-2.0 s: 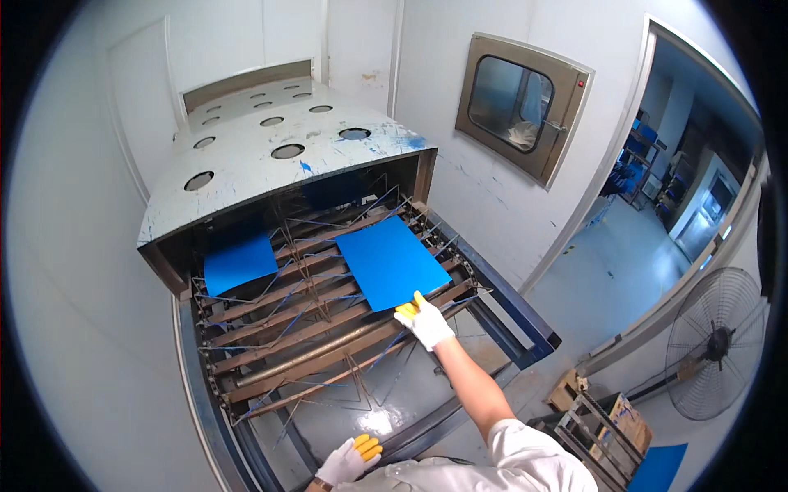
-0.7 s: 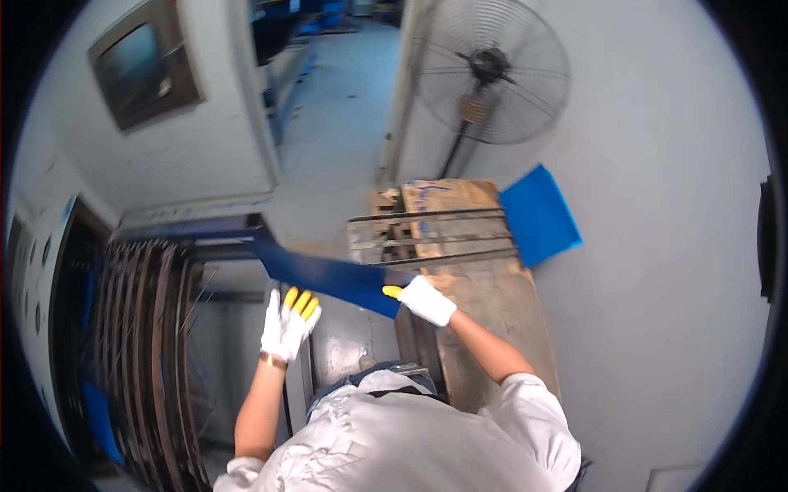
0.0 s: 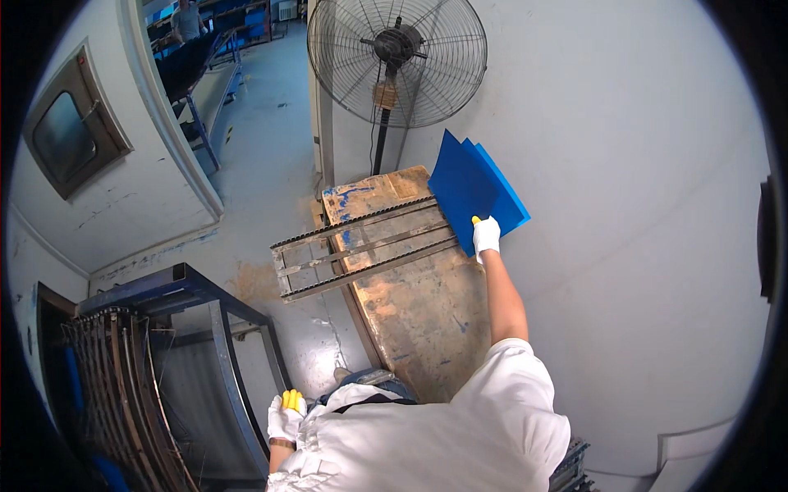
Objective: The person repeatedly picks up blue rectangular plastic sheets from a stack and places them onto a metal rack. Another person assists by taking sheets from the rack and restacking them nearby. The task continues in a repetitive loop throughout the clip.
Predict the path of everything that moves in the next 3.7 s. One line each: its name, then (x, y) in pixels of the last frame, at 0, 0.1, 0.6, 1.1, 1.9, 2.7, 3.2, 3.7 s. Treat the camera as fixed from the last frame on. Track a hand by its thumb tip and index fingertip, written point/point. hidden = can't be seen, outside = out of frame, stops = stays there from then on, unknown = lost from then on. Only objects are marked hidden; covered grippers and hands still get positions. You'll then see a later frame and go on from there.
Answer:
blue rectangular sheet: (111, 472) (111, 472) (111, 472) (111, 472) (111, 472) (166, 454) (265, 284) (461, 191)
left hand: (275, 397)/(284, 395) (275, 399)/(283, 396) (256, 405)/(262, 403) (259, 422)/(266, 414) outside (149, 491)/(141, 473) (198, 375)/(211, 365) (242, 386)/(252, 382)
right hand: (478, 217)/(475, 218) (475, 222)/(472, 224) (458, 269)/(458, 274) (294, 357)/(293, 361) outside (153, 438)/(142, 437) (325, 300)/(334, 300) (482, 220)/(479, 221)

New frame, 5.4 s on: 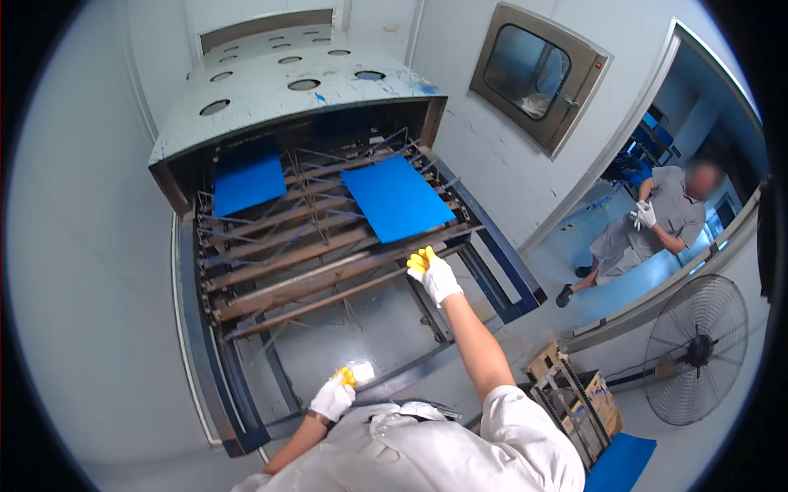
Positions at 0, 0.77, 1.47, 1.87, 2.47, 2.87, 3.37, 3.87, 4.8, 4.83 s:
blue rectangular sheet: (395, 198) (454, 321) (626, 430) (634, 465) (641, 461) stops
blue rectangular sheet: (249, 180) (249, 180) (249, 180) (249, 180) (249, 180) (249, 180) (249, 180) (330, 227) (575, 396) (582, 395)
left hand: (341, 376)/(345, 373) (426, 331)/(428, 312) (511, 384)/(519, 396) (464, 384)/(473, 394) (453, 409)/(453, 414) (460, 413)/(462, 427) (444, 433)/(444, 426) (396, 416)/(401, 413) (583, 373)/(585, 365) (581, 372)/(583, 370)
right hand: (431, 250)/(420, 254) (519, 347)/(519, 327) (588, 458)/(584, 462) (591, 488)/(591, 490) (558, 472)/(557, 475) (529, 403)/(522, 404) (506, 383)/(486, 385) (388, 298)/(385, 314) (612, 424)/(610, 415) (611, 425)/(608, 417)

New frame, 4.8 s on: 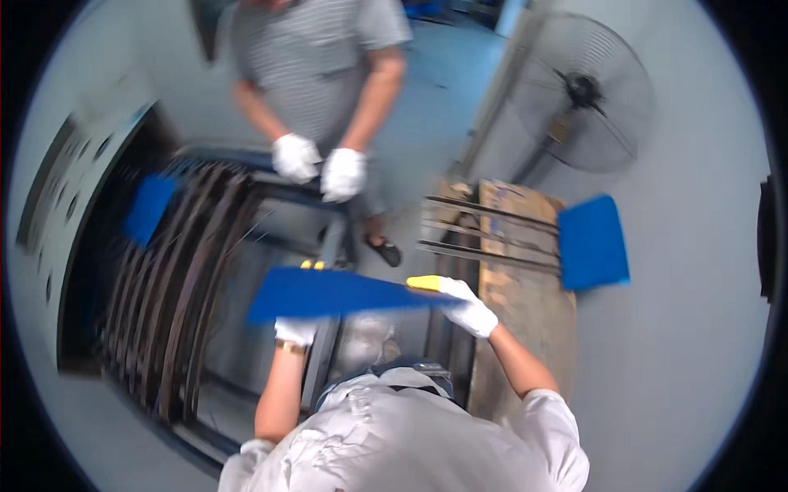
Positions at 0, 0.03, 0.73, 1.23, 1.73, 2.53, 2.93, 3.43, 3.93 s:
blue rectangular sheet: (345, 295) (377, 280) (596, 236) (603, 246) stops
left hand: (298, 279)/(311, 262) (307, 274)/(327, 264) (345, 318)/(357, 320) (354, 329)/(361, 326) (333, 333)/(341, 336) (276, 354)/(280, 369) (268, 356)/(279, 354) (271, 344)/(284, 337) (303, 353)/(300, 344)
right hand: (432, 298)/(417, 289) (445, 294)/(436, 285) (591, 268)/(591, 270) (560, 295)/(558, 296) (419, 318)/(423, 326) (386, 318)/(383, 320) (415, 345)/(419, 344) (390, 325)/(390, 325) (292, 354)/(290, 351)

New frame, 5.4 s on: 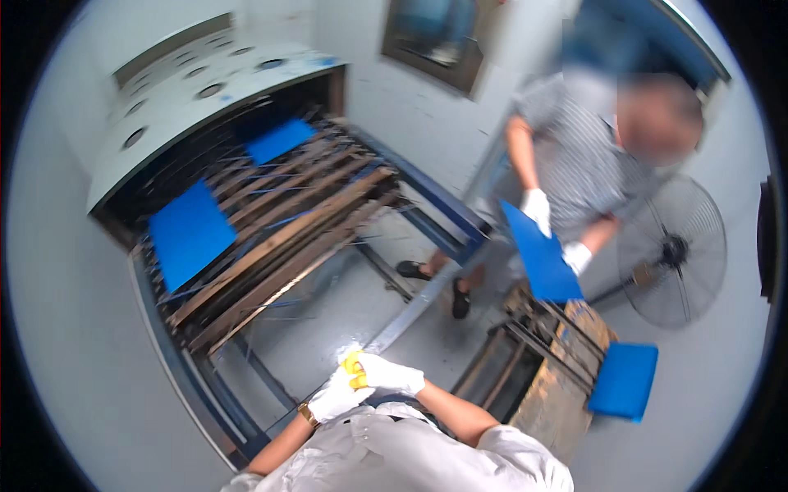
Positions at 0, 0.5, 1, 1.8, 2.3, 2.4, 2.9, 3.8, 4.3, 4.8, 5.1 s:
blue rectangular sheet: (190, 234) (190, 234) (177, 234) (439, 280) (589, 358) (613, 368) (624, 374) stops
left hand: (369, 390)/(369, 366) (279, 367)/(283, 366) (258, 363)/(266, 362) (341, 349)/(350, 362) (418, 369)/(417, 377) (425, 373)/(425, 375) (444, 390)/(446, 389) (457, 396)/(452, 396) (418, 382)/(416, 388) (392, 381)/(396, 380) (384, 377)/(388, 380)
right hand: (351, 382)/(348, 375) (272, 351)/(272, 341) (196, 267)/(195, 268) (477, 330)/(473, 310) (574, 401)/(568, 405) (590, 402)/(586, 406) (615, 397)/(612, 396) (538, 383)/(530, 388) (470, 400)/(469, 401) (441, 388)/(444, 387) (436, 388)/(437, 387)

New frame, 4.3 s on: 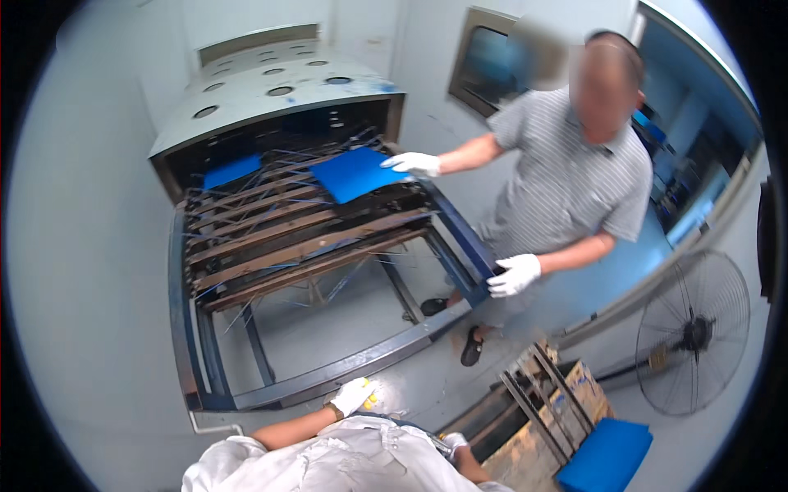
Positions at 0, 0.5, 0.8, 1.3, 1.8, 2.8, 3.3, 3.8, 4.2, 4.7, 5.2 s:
blue rectangular sheet: (232, 171) (232, 171) (232, 171) (232, 171) (232, 171) (232, 171) (232, 171) (232, 171) (232, 171) (233, 172) (261, 233)
left hand: (374, 386)/(372, 393) (348, 374)/(354, 377) (343, 367)/(347, 374) (335, 361)/(343, 362) (339, 359)/(343, 364) (330, 352)/(334, 356) (304, 346)/(309, 350) (271, 324)/(278, 328) (265, 313)/(274, 316) (256, 303)/(265, 308) (253, 205)/(272, 203)
right hand: (439, 441)/(438, 443) (412, 418)/(416, 419) (408, 416)/(409, 417) (406, 420)/(408, 424) (402, 423)/(405, 425) (379, 400)/(386, 405) (348, 381)/(358, 395) (327, 370)/(337, 378) (257, 263)/(259, 270) (235, 198)/(243, 199) (326, 284)/(326, 262)

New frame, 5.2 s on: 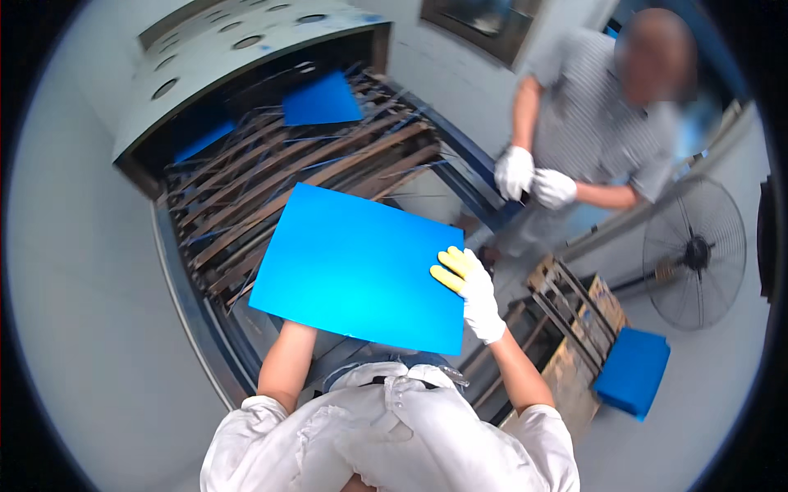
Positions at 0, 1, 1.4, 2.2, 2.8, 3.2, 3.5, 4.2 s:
blue rectangular sheet: (359, 269) (649, 359) (640, 357) (640, 350) (640, 350) (640, 350) (640, 350) hidden
left hand: (313, 225)/(341, 216) (461, 328)/(467, 331) (458, 333)/(463, 336) (425, 324)/(437, 332) (374, 331)/(380, 326) (311, 319)/(323, 318) (294, 310)/(303, 308) (280, 288)/(288, 284)
right hand: (443, 295)/(438, 272) (628, 377)/(626, 379) (609, 384)/(606, 386) (486, 376)/(486, 378) (457, 339)/(460, 340) (383, 307)/(388, 300) (363, 302)/(367, 302) (205, 156)/(211, 142)

